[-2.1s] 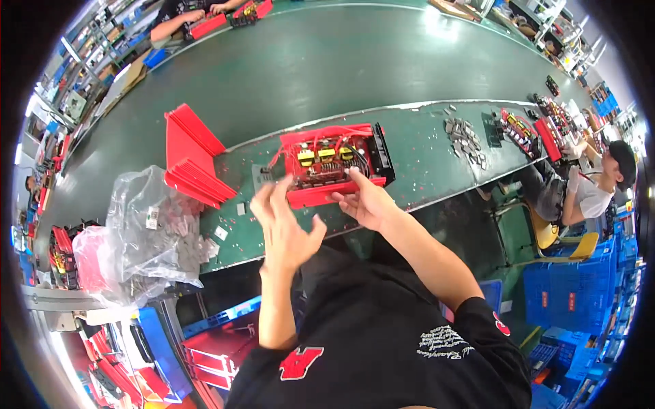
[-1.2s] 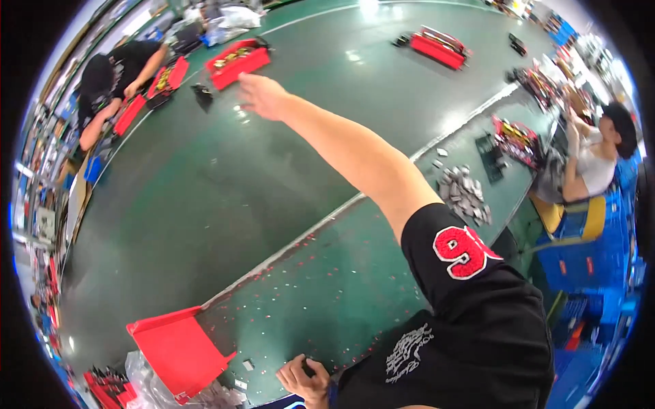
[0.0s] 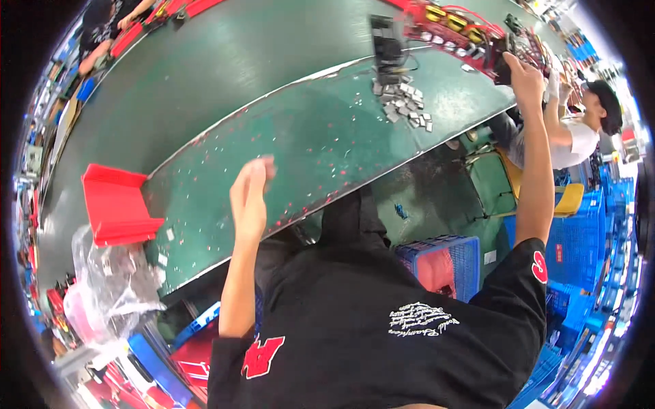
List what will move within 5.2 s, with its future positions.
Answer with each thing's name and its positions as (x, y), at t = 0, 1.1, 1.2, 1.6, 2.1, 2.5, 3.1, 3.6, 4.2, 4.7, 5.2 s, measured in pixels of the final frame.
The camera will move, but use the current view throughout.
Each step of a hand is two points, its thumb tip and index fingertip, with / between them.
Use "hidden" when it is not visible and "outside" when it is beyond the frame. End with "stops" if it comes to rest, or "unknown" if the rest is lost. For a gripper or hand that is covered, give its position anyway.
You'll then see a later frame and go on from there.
red circuit board with black end panels: (452, 34) (286, 151) stops
pile of small gray pads: (403, 102) (403, 102) (403, 102) (403, 102) (400, 98) (397, 100) (379, 94) (378, 102) stops
small gray pad: hidden hidden hidden (324, 61) (225, 226) (230, 228) (246, 212) (241, 218) (294, 224) (260, 195) (258, 185)
left hand: (254, 166)/(269, 161) (371, 71)/(380, 70) (369, 71)/(375, 71) (327, 66)/(328, 58) (223, 228)/(221, 223) (226, 231)/(223, 224) (240, 220)/(242, 210) (239, 222)/(237, 215) (287, 226)/(284, 216) (260, 200)/(257, 195) (252, 183)/(252, 179)
right hand: (504, 51)/(507, 61) (406, 136)/(403, 134) (415, 114)/(414, 111) (385, 64)/(387, 62) (388, 66)/(392, 64) (409, 77)/(409, 64) (392, 105)/(409, 83) (406, 123)/(409, 110) (408, 124)/(414, 121) (410, 125)/(417, 122) (411, 120)/(411, 115)

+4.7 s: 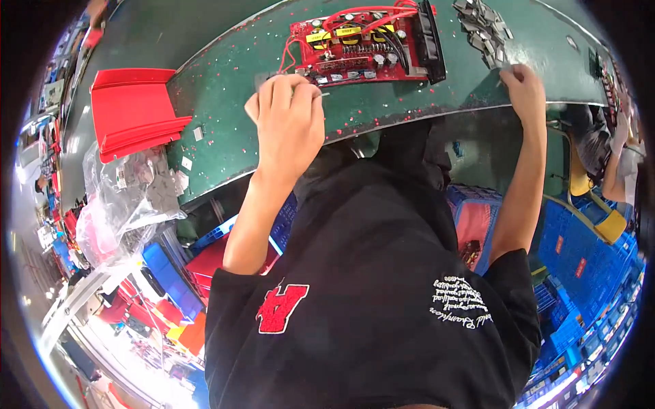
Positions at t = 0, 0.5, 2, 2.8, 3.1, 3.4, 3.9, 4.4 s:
small gray pad: hidden hidden hidden (453, 8) outside (372, 19) (300, 109) (313, 114)
left hand: (320, 100)/(318, 93) (313, 77)/(313, 73) (332, 77)/(328, 59) (448, 10)/(446, 0) outside (365, 15)/(365, 10) (291, 109)/(293, 98) (307, 113)/(310, 103)
right hand: (506, 68)/(513, 68) (512, 64)/(512, 58) (352, 83)/(355, 54) (463, 119)/(469, 117) (495, 43)/(497, 39) (486, 22)/(484, 17) (502, 30)/(499, 21) (503, 23)/(501, 15)

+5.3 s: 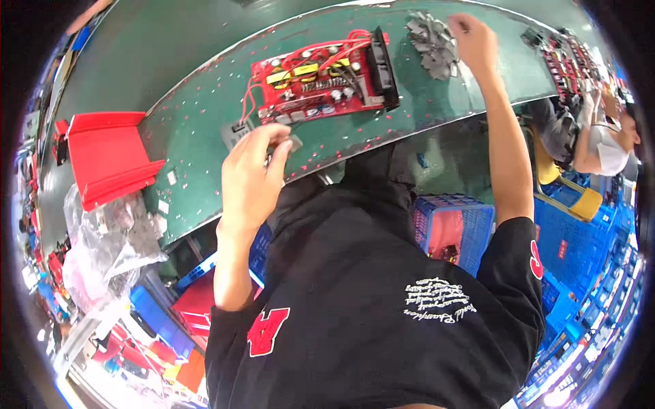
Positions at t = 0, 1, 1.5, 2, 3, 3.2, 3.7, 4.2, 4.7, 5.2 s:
red circuit board with black end panels: (319, 80) (319, 80) (319, 80) (319, 80) (328, 80) (325, 74) (410, 38) (385, 52) (356, 72) (392, 68)
red ribbed metal casing: (111, 156) (111, 156) (111, 156) (111, 156) (111, 156) (102, 152) (179, 109) (286, 132) stops
small gray pad: (293, 143) (309, 112) (310, 112) (299, 118) hidden hidden hidden hidden hidden hidden
small gray pad: hidden (387, 135) (344, 113) (327, 111) hidden hidden hidden hidden hidden hidden
left hand: (289, 146)/(286, 133) (304, 110)/(296, 104) (309, 111)/(290, 103) (247, 145)/(228, 148) (137, 154)/(98, 212) (129, 152)/(98, 191) (145, 84)/(145, 63) (213, 87)/(281, 80) (258, 86)/(267, 77) (375, 57)/(324, 60)
right hand: (451, 21)/(452, 16) (397, 136)/(398, 128) (354, 123)/(351, 112) (338, 109)/(340, 88) (374, 60)/(399, 70) (376, 54)/(399, 64) (492, 53)/(481, 60) (474, 70)/(464, 74) (433, 68)/(432, 73) (441, 65)/(436, 72)

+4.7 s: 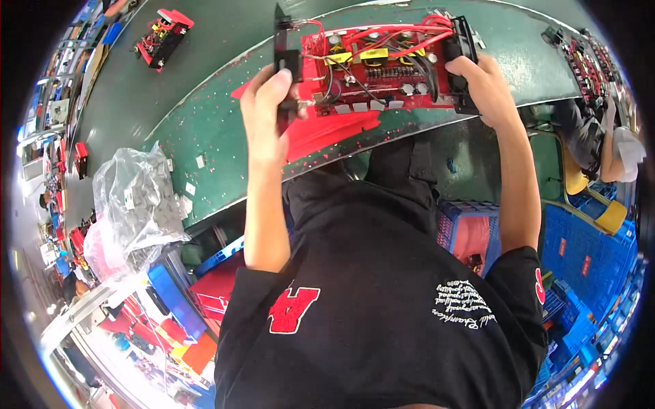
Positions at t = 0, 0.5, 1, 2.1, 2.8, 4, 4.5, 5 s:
red circuit board with black end panels: (379, 66) (410, 62) (398, 55) (385, 60) (370, 62) (416, 81) (411, 93) (407, 92)
left hand: (284, 75)/(295, 69) (388, 46)/(344, 52) (379, 11)/(333, 27) (364, 86)/(355, 78) (341, 79)/(302, 50) (320, 95)/(311, 80) (314, 99)/(308, 84) (315, 101)/(305, 85)
right hand: (454, 64)/(454, 70) (463, 62)/(458, 69) (461, 57)/(457, 68) (442, 53)/(442, 63) (445, 56)/(443, 62) (480, 90)/(478, 90) (478, 94)/(474, 95) (473, 89)/(475, 95)

